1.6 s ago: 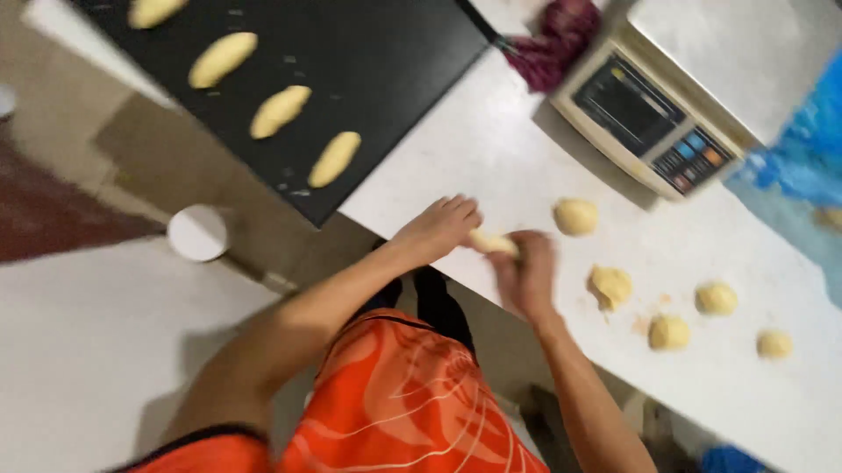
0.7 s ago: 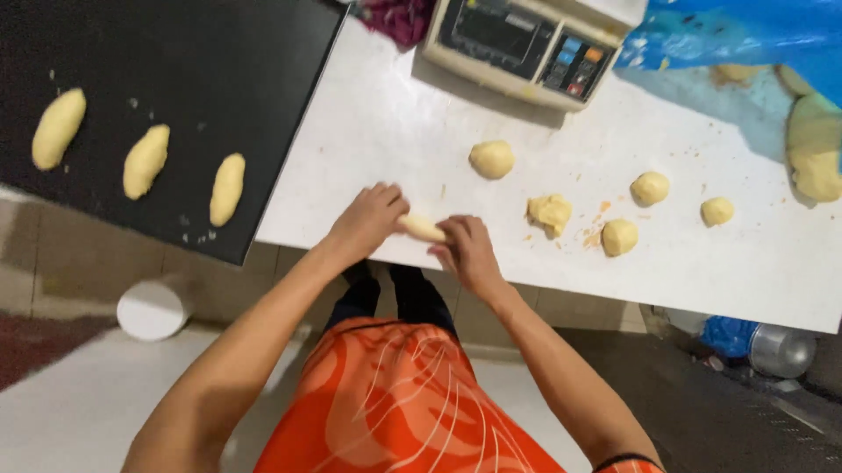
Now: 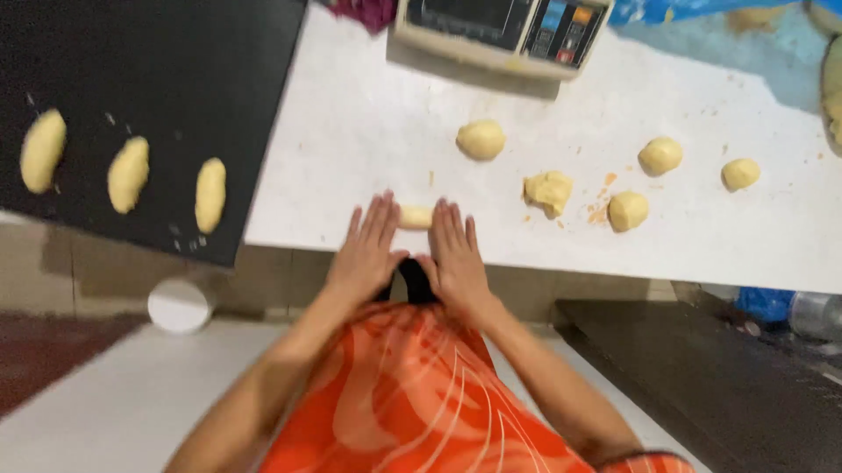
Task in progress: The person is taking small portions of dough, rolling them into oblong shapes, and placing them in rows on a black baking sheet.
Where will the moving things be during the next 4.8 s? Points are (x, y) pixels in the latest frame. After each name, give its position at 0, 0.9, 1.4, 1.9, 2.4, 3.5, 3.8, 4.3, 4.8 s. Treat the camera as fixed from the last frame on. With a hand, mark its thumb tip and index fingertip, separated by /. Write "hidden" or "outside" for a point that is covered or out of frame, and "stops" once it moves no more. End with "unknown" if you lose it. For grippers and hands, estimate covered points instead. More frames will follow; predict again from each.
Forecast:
oblong dough roll: (414, 217) (423, 209) (365, 205) outside outside hidden hidden outside outside
oblong dough roll: (128, 173) (128, 173) (128, 173) (128, 173) (128, 173) (128, 173) (128, 173) (104, 171) (127, 167)
oblong dough roll: (42, 151) (42, 151) (42, 151) (42, 151) (42, 151) (42, 151) (15, 142) (29, 130) (29, 130)
left hand: (406, 236)/(397, 194) (402, 233)/(394, 199) (351, 218)/(337, 208) outside outside outside (1, 141)/outside (105, 167)/(77, 154) (234, 207)/(207, 194)
right hand: (427, 240)/(446, 200) (419, 234)/(429, 206) (336, 219)/(329, 205) outside outside outside outside (110, 162)/(85, 142) (238, 198)/(211, 179)

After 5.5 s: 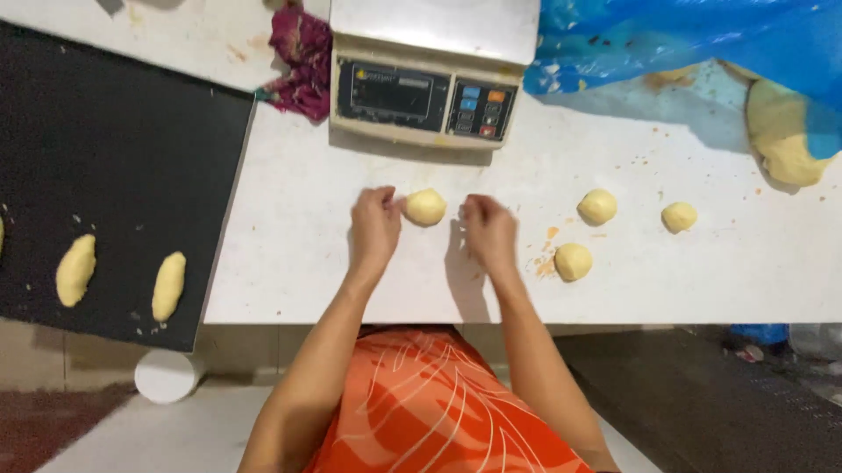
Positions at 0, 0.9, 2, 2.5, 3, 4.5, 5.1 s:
smooth yellow dough portion: (424, 206) (424, 206) (424, 206) (424, 206) (424, 206) (399, 246) (399, 255)
left hand: (404, 200)/(399, 195) (337, 304)/(324, 287) (398, 272)/(395, 239) (411, 281)/(414, 259) (405, 285)/(407, 268) (408, 264)/(410, 239) (404, 286)/(409, 264)
right hand: (466, 205)/(466, 200) (361, 270)/(374, 216) (422, 275)/(423, 236) (415, 283)/(417, 253) (421, 289)/(414, 263) (415, 267)/(406, 238) (420, 285)/(411, 261)

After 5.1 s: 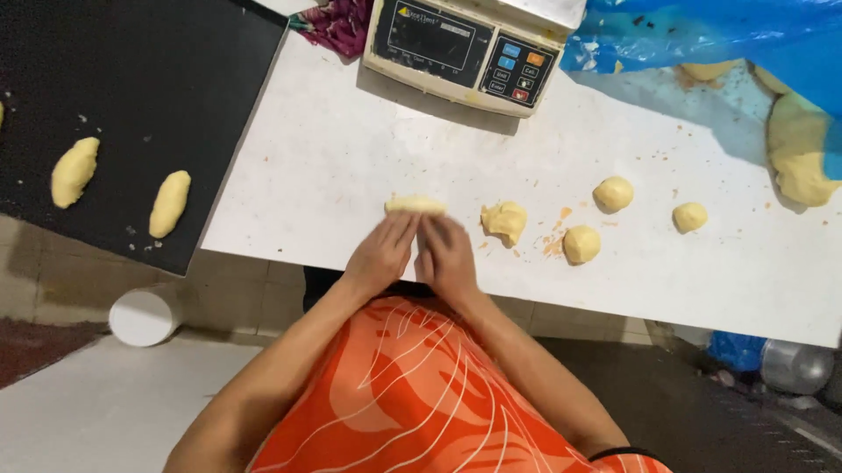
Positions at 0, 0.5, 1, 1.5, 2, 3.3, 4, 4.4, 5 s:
smooth yellow dough portion: (414, 205) (381, 242) (373, 216) (396, 235) (398, 211) (399, 229) (324, 194) (163, 53) (228, 37)
left hand: (409, 247)/(418, 224) (414, 222)/(407, 192) (376, 158)/(369, 141) (399, 242)/(405, 219) (397, 238)/(391, 209) (398, 243)/(396, 204) (356, 210)/(347, 193) (235, 99)/(198, 81) (250, 56)/(228, 32)
right hand: (425, 249)/(419, 222) (455, 190)/(449, 165) (435, 161)/(439, 136) (415, 233)/(417, 210) (423, 237)/(431, 205) (420, 243)/(427, 203) (367, 191)/(353, 170) (235, 73)/(187, 42) (288, 104)/(271, 67)

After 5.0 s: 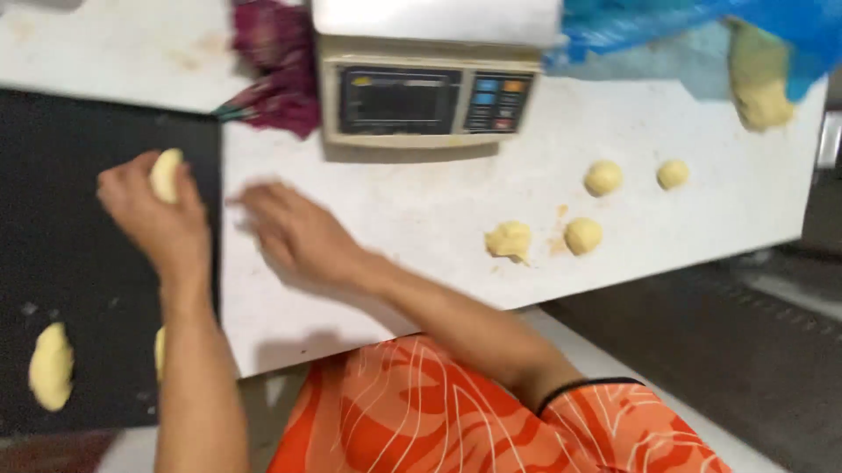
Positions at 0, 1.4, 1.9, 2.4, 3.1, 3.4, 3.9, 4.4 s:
smooth yellow dough portion: (166, 175) (191, 219) stops
lumpy yellow dough portion: (508, 240) hidden (507, 290) (514, 279) (514, 279) (514, 279) (517, 282) (507, 272)
left hand: (194, 172)/(157, 155) (447, 311)/(435, 298) (491, 277)/(477, 268) (476, 288)/(467, 265) (480, 302)/(479, 280) (482, 304)/(476, 287) (470, 245)/(467, 232) (482, 260)/(475, 240)
right hand: (270, 232)/(237, 204) (452, 275)/(450, 223) (502, 271)/(505, 252) (513, 281)/(501, 259) (502, 307)/(494, 280) (507, 306)/(494, 285) (495, 242)/(484, 226) (491, 261)/(480, 245)

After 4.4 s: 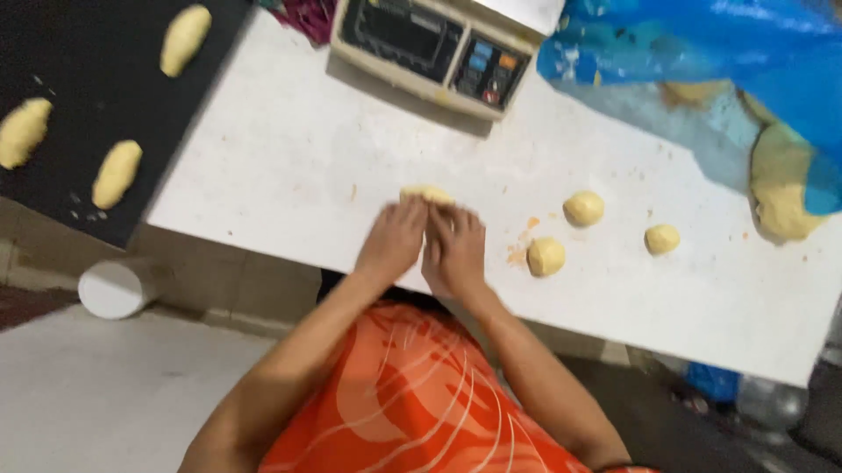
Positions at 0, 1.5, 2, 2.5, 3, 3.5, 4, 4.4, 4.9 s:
lumpy yellow dough portion: (428, 197) (426, 220) (422, 230) (413, 233) (405, 232) (416, 242) (434, 236) (435, 231) (427, 258)
left hand: (427, 214)/(428, 195) (425, 234)/(427, 213) (430, 221)/(426, 208) (412, 168)/(403, 138) (397, 235)/(400, 219) (408, 250)/(404, 240) (423, 253)/(425, 217) (426, 264)/(431, 215) (417, 252)/(419, 229)
right hand: (438, 226)/(432, 203) (448, 239)/(439, 213) (452, 243)/(443, 235) (467, 164)/(492, 135) (403, 243)/(414, 216) (425, 261)/(435, 237) (436, 252)/(451, 224) (432, 264)/(445, 220) (429, 253)/(438, 241)

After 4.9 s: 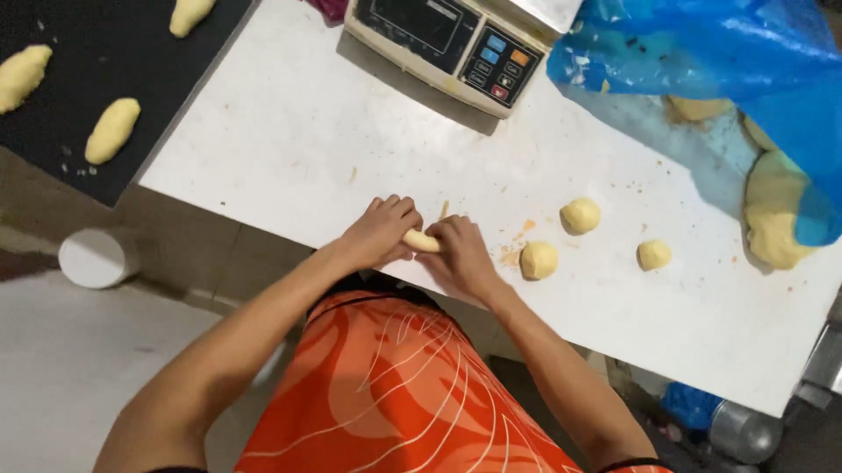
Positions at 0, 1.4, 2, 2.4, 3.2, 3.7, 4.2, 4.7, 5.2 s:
smooth yellow dough portion: (192, 14) (192, 14) (192, 14) (192, 14) outside (217, 12) stops
lumpy yellow dough portion: (421, 240) outside outside outside outside outside outside hidden hidden
round yellow dough portion: (538, 259) (538, 259) (538, 259) (538, 259) (538, 259) (538, 259) (403, 204) stops
left hand: (411, 236)/(416, 214) outside outside outside (247, 6)/outside (553, 242)/(559, 233) (365, 187)/(352, 159) (313, 194)/(314, 179) (199, 183)/(180, 153)
right hand: (424, 236)/(434, 226) outside outside outside (275, 29)/outside (582, 285)/(577, 281) (423, 162)/(438, 138) (369, 154)/(388, 107) (469, 198)/(478, 178)

